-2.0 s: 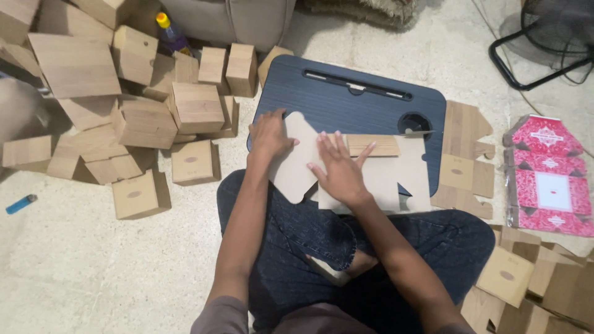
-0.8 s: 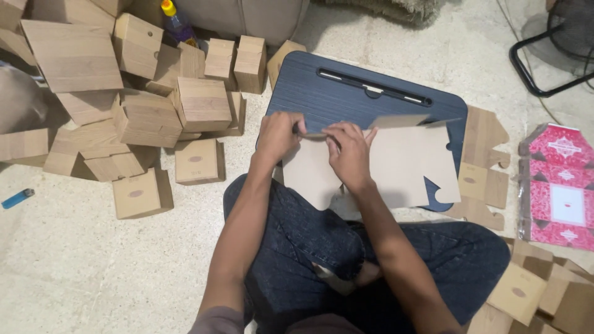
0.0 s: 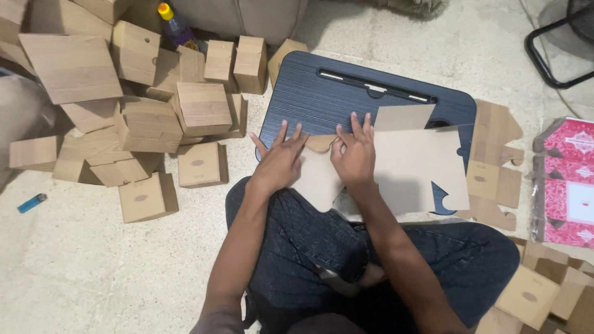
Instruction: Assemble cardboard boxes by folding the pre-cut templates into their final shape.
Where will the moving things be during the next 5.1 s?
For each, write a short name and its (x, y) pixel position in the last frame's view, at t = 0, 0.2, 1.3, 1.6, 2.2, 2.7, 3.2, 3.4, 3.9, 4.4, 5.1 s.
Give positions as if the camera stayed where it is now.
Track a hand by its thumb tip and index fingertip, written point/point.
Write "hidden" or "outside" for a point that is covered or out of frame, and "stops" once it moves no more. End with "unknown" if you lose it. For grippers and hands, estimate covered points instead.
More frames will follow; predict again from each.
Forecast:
wood-patterned cardboard box template: (379, 167) (385, 167) (379, 154) (379, 151) (371, 150) (379, 146) (375, 145) (375, 146) (362, 155) (362, 143) (367, 143)
left hand: (300, 164)/(310, 138) (330, 205)/(335, 152) (304, 153)/(288, 128) (299, 154)/(289, 126) (286, 160)/(285, 140) (343, 177)/(340, 164) (343, 161)/(339, 123) (340, 160)/(340, 124) (325, 169)/(319, 133) (364, 174)/(355, 151) (353, 170)/(358, 138)
right hand: (342, 141)/(336, 130) (345, 133)/(341, 118) (309, 161)/(348, 112) (319, 161)/(368, 104) (344, 212)/(366, 155) (358, 162)/(360, 171) (351, 156)/(382, 118) (353, 161)/(389, 114) (378, 227)/(378, 180) (393, 175)/(403, 151) (392, 179)/(425, 146)

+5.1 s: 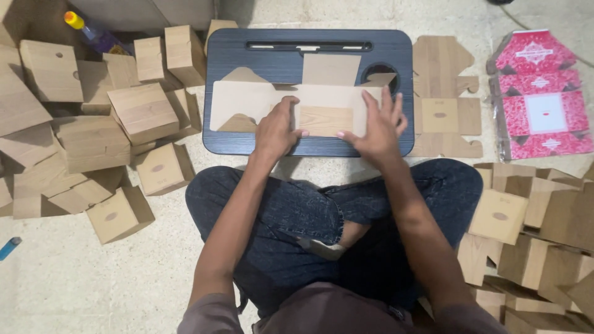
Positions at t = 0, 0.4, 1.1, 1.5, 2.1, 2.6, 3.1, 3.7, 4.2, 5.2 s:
wood-patterned cardboard box template: (306, 105) (284, 111) (280, 103) (276, 97) (275, 112) (268, 122) (277, 128) (264, 131) (265, 135) (258, 134)
left hand: (300, 136)/(296, 102) (280, 143)/(272, 110) (337, 138)/(326, 112) (325, 135)/(320, 107) (290, 134)/(258, 94) (289, 137)/(284, 136) (304, 146)/(301, 141) (294, 137)/(293, 141) stops
right hand: (339, 134)/(363, 93) (349, 186)/(348, 143) (339, 134)/(358, 111) (346, 135)/(362, 98) (333, 170)/(334, 146) (336, 183)/(339, 172) (317, 145)/(329, 140) (302, 127)/(305, 127) (304, 125)/(308, 130) (288, 133)/(295, 138)

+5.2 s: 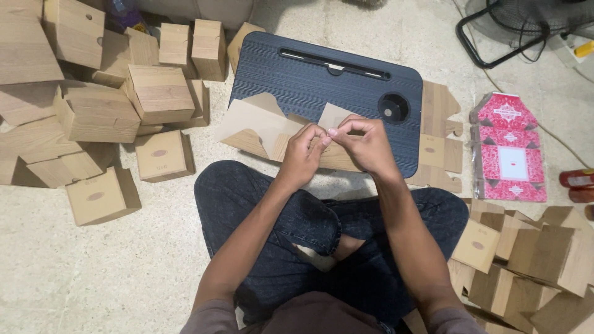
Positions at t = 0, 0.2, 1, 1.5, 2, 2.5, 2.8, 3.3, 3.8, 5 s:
wood-patterned cardboard box template: (295, 132) (295, 128) (308, 130) (317, 133) (315, 141) (319, 144) (323, 144) (329, 144) (334, 135) (352, 130)
left hand: (330, 138)/(326, 143) (325, 135)/(321, 138) (299, 131)/(282, 101) (323, 146)/(317, 141) (326, 143)/(324, 142) (332, 144)/(331, 144) (333, 142)/(331, 145) (340, 146)/(343, 143) (343, 154)/(341, 147) (265, 115)/(298, 108)
right hand: (326, 135)/(332, 141) (337, 123)/(334, 125) (348, 146)/(352, 148) (342, 148)/(340, 146) (330, 152)/(327, 117) (331, 152)/(329, 120) (331, 152)/(331, 123) (337, 150)/(338, 125) (347, 144)/(353, 132) (390, 172)/(398, 170)

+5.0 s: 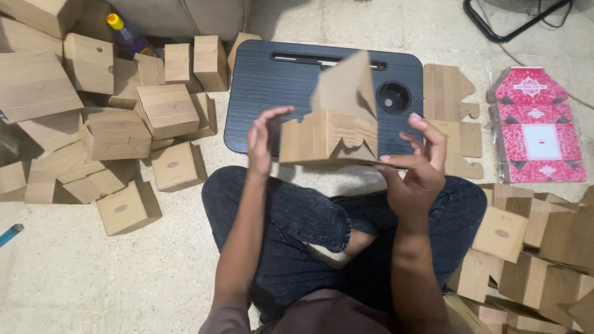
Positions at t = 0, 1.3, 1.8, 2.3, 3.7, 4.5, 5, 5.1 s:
wood-patterned cardboard box template: (331, 125) (332, 160) (326, 160) (330, 164) (330, 146) (339, 167) (335, 170) (333, 170)
left hand: (253, 121)/(287, 111) (315, 155)/(311, 154) (311, 151)/(315, 155) (326, 166)/(334, 162) (314, 167)/(318, 171) (328, 171)/(317, 184) stops
right hand: (373, 163)/(382, 160) (341, 153)/(342, 130) (335, 154)/(332, 133) (332, 154)/(331, 135) (340, 157)/(349, 128) (353, 159)/(360, 165) (349, 157)/(347, 165) (339, 158)/(337, 162)

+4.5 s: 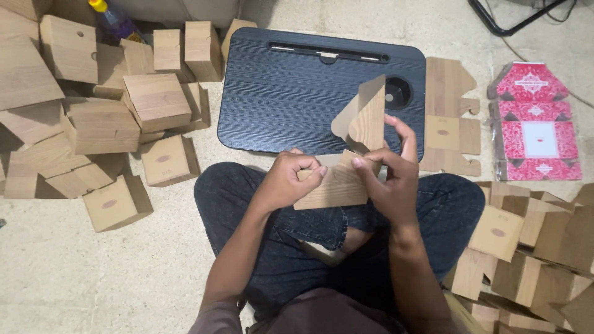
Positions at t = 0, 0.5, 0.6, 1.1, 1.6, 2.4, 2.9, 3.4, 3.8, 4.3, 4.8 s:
wood-patterned cardboard box template: (339, 167) (334, 169) (332, 169) (330, 174) (320, 113) (344, 195) (364, 190) (349, 203) (342, 211) (346, 111) (339, 126)
left hand: (328, 171)/(315, 184) (328, 165)/(317, 183) (328, 166)/(316, 184) (317, 155)/(318, 172) (350, 127)/(348, 130) (335, 146)/(339, 134) (349, 141)/(339, 142) (345, 160)/(352, 150) (334, 146)/(343, 130) (311, 99)/(309, 72) (309, 123)/(311, 106)
right hand: (355, 160)/(362, 165) (350, 156)/(347, 164) (340, 158)/(337, 162) (330, 178)/(325, 175) (345, 154)/(392, 106) (373, 144)/(365, 135) (377, 150)/(371, 153) (346, 163)/(345, 147) (386, 164)/(368, 115) (397, 103)/(395, 127) (370, 127)/(364, 144)

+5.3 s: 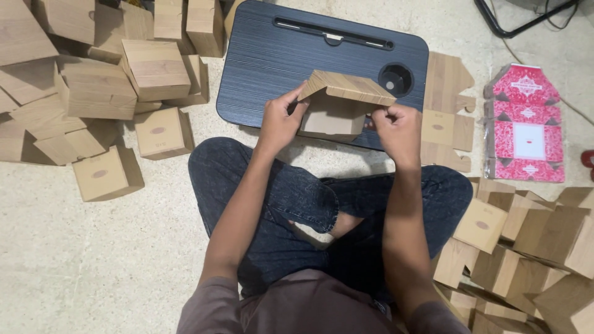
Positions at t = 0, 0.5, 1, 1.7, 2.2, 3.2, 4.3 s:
left hand: (307, 106)/(311, 84) (310, 104)/(313, 82) (312, 107)/(311, 84) (306, 105)/(309, 80) (302, 106)/(311, 91) (300, 94)/(309, 79) (323, 112)/(290, 69)
right hand: (373, 115)/(368, 126) (375, 116)/(375, 131) (370, 115)/(372, 123) (331, 129)/(336, 60) (322, 82)/(321, 86) (313, 110)/(307, 101) (366, 109)/(391, 69)

